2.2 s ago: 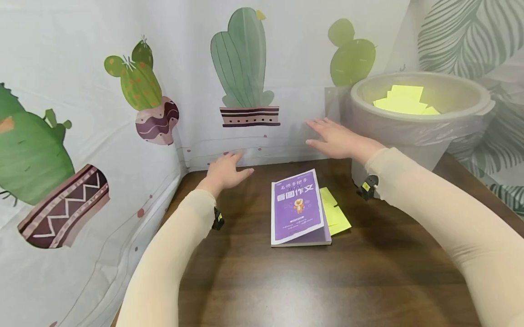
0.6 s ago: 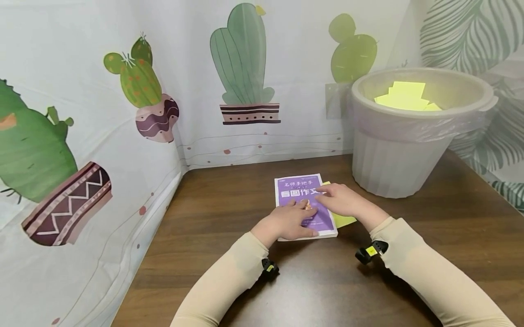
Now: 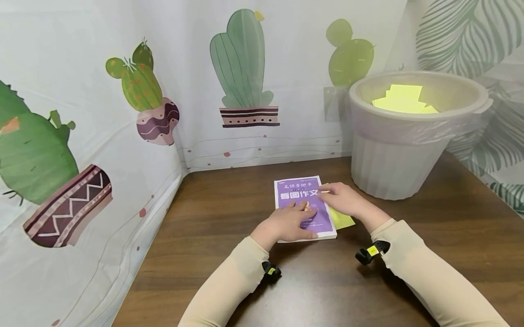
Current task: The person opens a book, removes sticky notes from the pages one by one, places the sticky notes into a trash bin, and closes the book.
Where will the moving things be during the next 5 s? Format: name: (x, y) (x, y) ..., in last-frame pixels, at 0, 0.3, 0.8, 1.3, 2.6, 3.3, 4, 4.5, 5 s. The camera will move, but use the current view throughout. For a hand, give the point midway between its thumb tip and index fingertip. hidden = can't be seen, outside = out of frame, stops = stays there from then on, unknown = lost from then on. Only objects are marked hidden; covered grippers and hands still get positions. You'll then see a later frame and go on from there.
purple paperback book: (304, 209) (303, 209) (304, 208) (304, 206) (301, 205) (295, 207) (289, 206) (282, 206) (280, 206)
right hand: (312, 191) (314, 190) (318, 185) (321, 179) (303, 184) (284, 182) (268, 193) (263, 207) (262, 216)

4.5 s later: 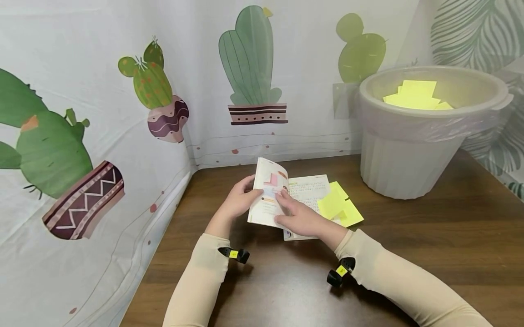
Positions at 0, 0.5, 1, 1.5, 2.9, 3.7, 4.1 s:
left hand: (256, 182) (250, 189) (246, 195) (247, 200) stops
right hand: (270, 204) (269, 213) (270, 218) (268, 227) (270, 226) unknown

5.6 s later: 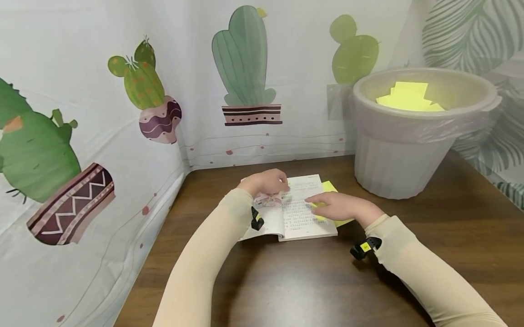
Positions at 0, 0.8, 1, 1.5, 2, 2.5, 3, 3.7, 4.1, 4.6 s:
left hand: (283, 189) (301, 176) (303, 183) (303, 194) stops
right hand: (303, 204) (311, 196) (314, 195) (319, 195) (320, 195) (319, 196) (321, 197) (320, 200) stops

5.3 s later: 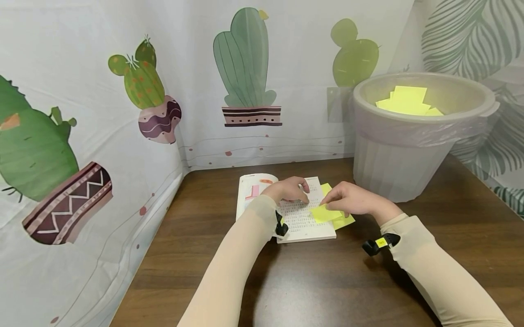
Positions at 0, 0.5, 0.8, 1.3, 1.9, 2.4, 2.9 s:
yellow sticky note: (323, 213) (322, 212) (320, 211) (322, 210) (324, 194) (326, 178) (327, 170)
right hand: (317, 206) (318, 204) (318, 203) (319, 200) (324, 188) (326, 177) (329, 169)

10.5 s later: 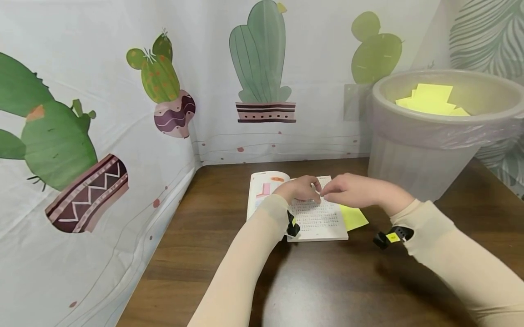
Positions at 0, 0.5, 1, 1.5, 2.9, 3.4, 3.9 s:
left hand: (314, 196) (314, 196) (314, 196) (315, 196) (315, 195) (314, 190) (302, 197)
right hand: (317, 197) (318, 202) (320, 194) (326, 185) (320, 191) stops

